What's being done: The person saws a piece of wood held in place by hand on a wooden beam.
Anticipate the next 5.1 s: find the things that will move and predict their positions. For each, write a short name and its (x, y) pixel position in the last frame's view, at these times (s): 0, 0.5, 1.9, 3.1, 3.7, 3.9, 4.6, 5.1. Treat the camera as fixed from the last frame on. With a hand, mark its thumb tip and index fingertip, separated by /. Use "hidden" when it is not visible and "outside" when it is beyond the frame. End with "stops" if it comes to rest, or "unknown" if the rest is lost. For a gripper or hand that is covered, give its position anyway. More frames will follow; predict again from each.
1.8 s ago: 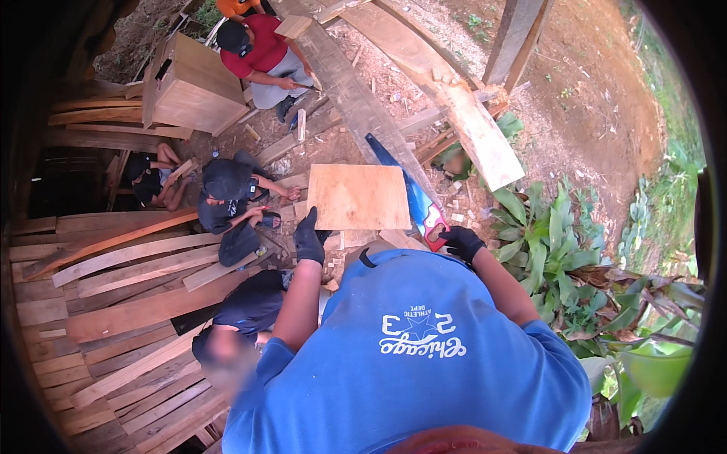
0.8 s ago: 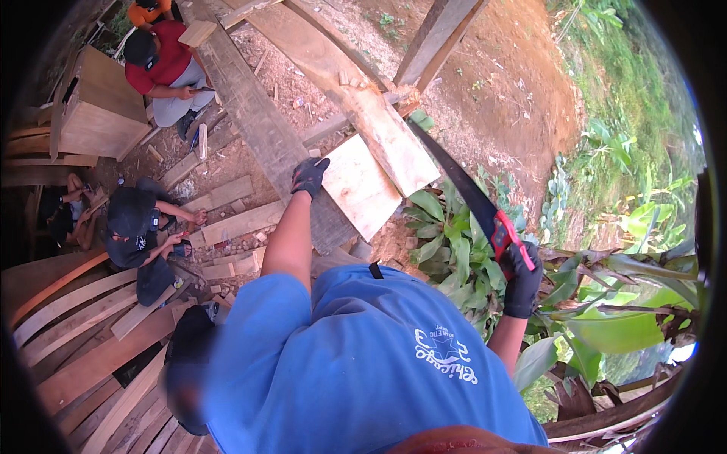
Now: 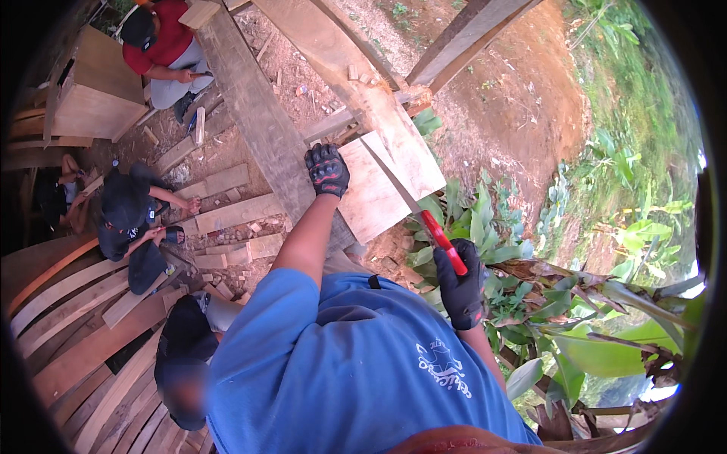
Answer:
hand saw with red handle: (418, 210) (381, 205) (394, 180) (389, 147) (393, 146) (393, 172) (413, 206) (379, 133)
plywood board: (370, 187) (370, 189) (367, 189) (368, 186) (372, 187) (370, 189) (366, 197) (346, 165)
left hand: (336, 155)/(329, 147) (336, 157)/(331, 152) (339, 160)/(333, 157) (340, 160)/(335, 157) (342, 158)/(335, 157) (340, 158)/(333, 157) (345, 157)/(338, 159) (318, 123)/(312, 133)
right hand: (437, 253)/(444, 254) (400, 246)/(409, 217) (424, 212)/(422, 187) (423, 154)/(421, 143) (423, 153)/(421, 141) (425, 193)/(423, 176) (445, 241)/(445, 225) (408, 175)/(409, 157)

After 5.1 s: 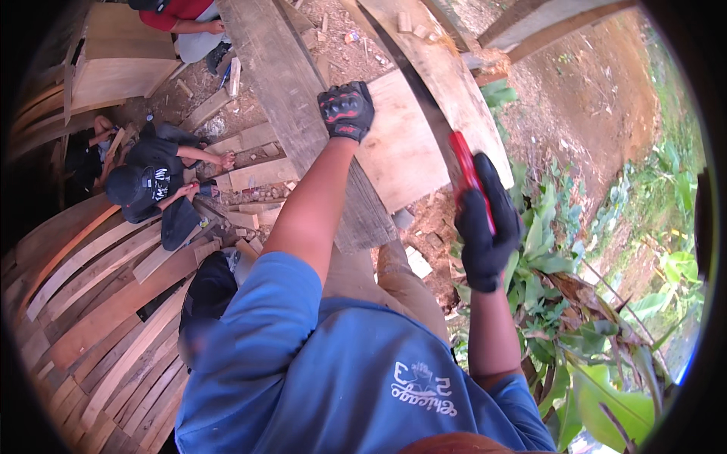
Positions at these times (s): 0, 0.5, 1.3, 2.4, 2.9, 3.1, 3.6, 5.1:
hand saw with red handle: (438, 123) (377, 71) (374, 79) (391, 112) (378, 82) (396, 94) (367, 73) (408, 107)
plywood board: (396, 142) (398, 150) (393, 148) (399, 143) (396, 148) (395, 162) (428, 95) (420, 108)
left hand: (363, 85)/(356, 97) (370, 87)/(367, 96) (368, 90)/(364, 98) (371, 90)/(368, 98) (376, 93)/(371, 100) (377, 92)/(372, 106) (371, 79)/(365, 89) (367, 56)/(371, 68)
right hand: (471, 196)/(478, 167) (397, 97)/(400, 80) (391, 114)/(392, 91) (415, 155)/(416, 134) (403, 117)/(404, 97) (414, 135)/(419, 115) (379, 103)/(378, 77) (440, 157)/(438, 126)

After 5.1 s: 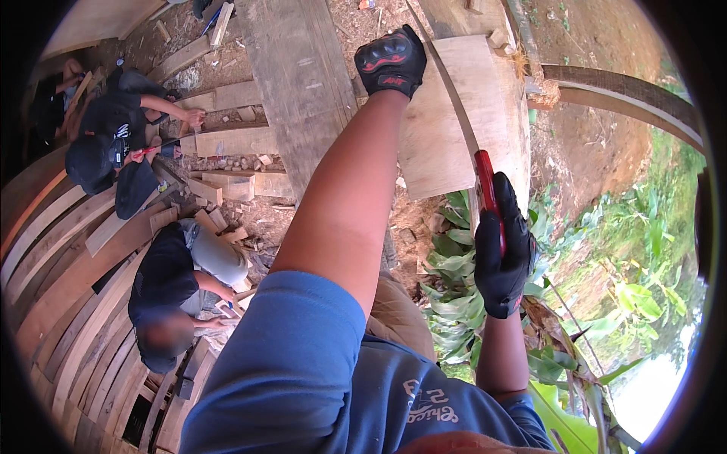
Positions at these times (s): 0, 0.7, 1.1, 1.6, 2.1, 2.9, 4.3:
hand saw with red handle: (468, 134) outside (457, 81) (461, 127) (419, 22) (479, 166) (357, 158)
plywood board: (452, 117) (439, 119) (437, 119) (444, 120) (430, 145) (444, 119) (218, 285)
left hand: (404, 35)/(402, 50) (413, 41)/(406, 50) (404, 37)/(401, 51) (407, 37)/(399, 52) (412, 47)/(405, 54) (404, 39)/(396, 52) (122, 276)/(138, 263)
right hand: (490, 213)/(502, 176) outside (488, 136)/(493, 107) (477, 200)/(487, 165) (424, 42)/(429, 22) (497, 259)/(508, 230) (358, 241)/(347, 220)

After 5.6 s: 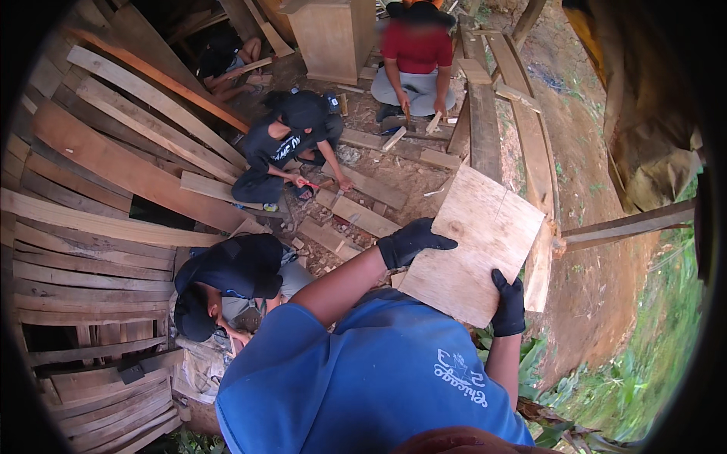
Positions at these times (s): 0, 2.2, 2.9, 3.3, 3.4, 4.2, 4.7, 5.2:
hand saw with red handle: hidden hidden (498, 253) (498, 253) (498, 253) (498, 253) (501, 245) (494, 228)
plywood board: (474, 246) (479, 242) (340, 256) (338, 273) (334, 279) (332, 333) (340, 325) (321, 334)
narrow plywood strip: hidden hidden (505, 301) (523, 293) (518, 283) (511, 262) stops
left hand: (453, 239)/(461, 230) (473, 214)/(482, 223) (336, 251)/(325, 251) (340, 283)/(326, 281) (339, 291)/(324, 289) (349, 341)/(330, 344) (346, 343)/(335, 347) (329, 349)/(319, 354)
right hand: (494, 271)/(495, 261) (509, 247)/(490, 235) (507, 305)/(502, 298) (513, 297)/(513, 295) (508, 287)/(510, 285) (480, 296)/(484, 290) (467, 303)/(465, 289) (458, 280)/(458, 263)

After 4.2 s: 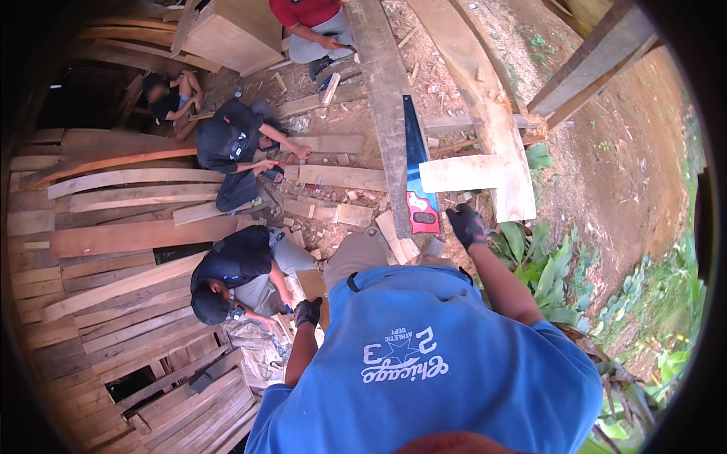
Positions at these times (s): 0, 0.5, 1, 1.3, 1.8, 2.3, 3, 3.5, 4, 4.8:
hand saw with red handle: (415, 157) (431, 151) (420, 135) (413, 143) stops
plywood board: (312, 288) (324, 279) (318, 290) (315, 299) (315, 295) (317, 290) (322, 285) (327, 326) (332, 355) (436, 209)
narrow plywood strip: (462, 174) (462, 174) (462, 174) (462, 174) (477, 171) (479, 187) (475, 190) (475, 190) hidden hidden
left hand: (327, 293)/(316, 298) (331, 294)/(326, 300) (326, 303)/(322, 309) (325, 309)/(322, 316) (322, 305)/(320, 312) (324, 301)/(321, 306) (329, 299)/(323, 304) (332, 343)/(329, 347) (339, 359)/(329, 368) (432, 195)/(419, 188)
right hand: (454, 215)/(462, 207) (427, 229)/(418, 214) (407, 206)/(400, 187) (419, 187)/(431, 176) (472, 187)/(480, 177) (481, 195)/(480, 192) (477, 229)/(477, 221) (492, 267)/(499, 273) (460, 246)/(461, 249) (448, 212)/(444, 209)

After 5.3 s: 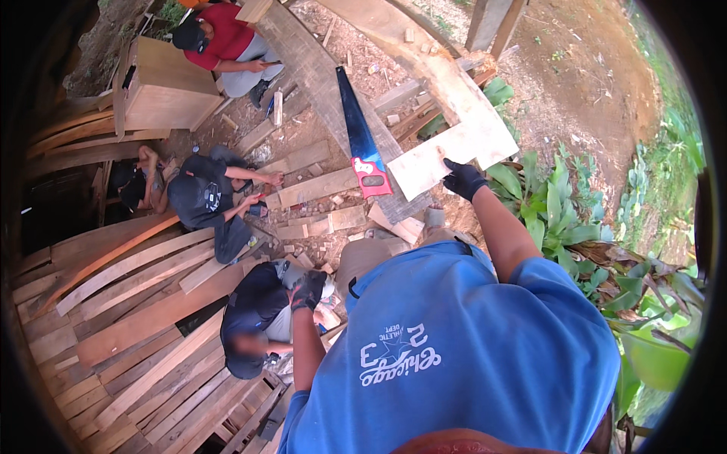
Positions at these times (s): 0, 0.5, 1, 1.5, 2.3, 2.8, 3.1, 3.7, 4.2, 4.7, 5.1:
plywood board: (441, 158) (445, 155) (454, 163) hidden hidden hidden hidden hidden hidden hidden hidden
left hand: (326, 274)/(321, 277) (332, 301)/(337, 307) (379, 375)/(381, 382) (371, 341)/(370, 341) (365, 292)/(365, 293) (409, 317)/(420, 319) (383, 309)/(391, 309) (397, 320)/(406, 324) (338, 295)/(341, 297) (355, 272)/(359, 280) (339, 249)/(345, 258)
right hand: (445, 161)/(448, 166) (458, 201)/(448, 185) (446, 179)/(444, 178) (474, 211)/(477, 214) (457, 183)/(465, 182) (408, 129)/(413, 141) (412, 150)/(417, 165) (422, 158)/(426, 171) (429, 179)/(437, 187) (503, 232)/(507, 225) (499, 213)/(501, 203)

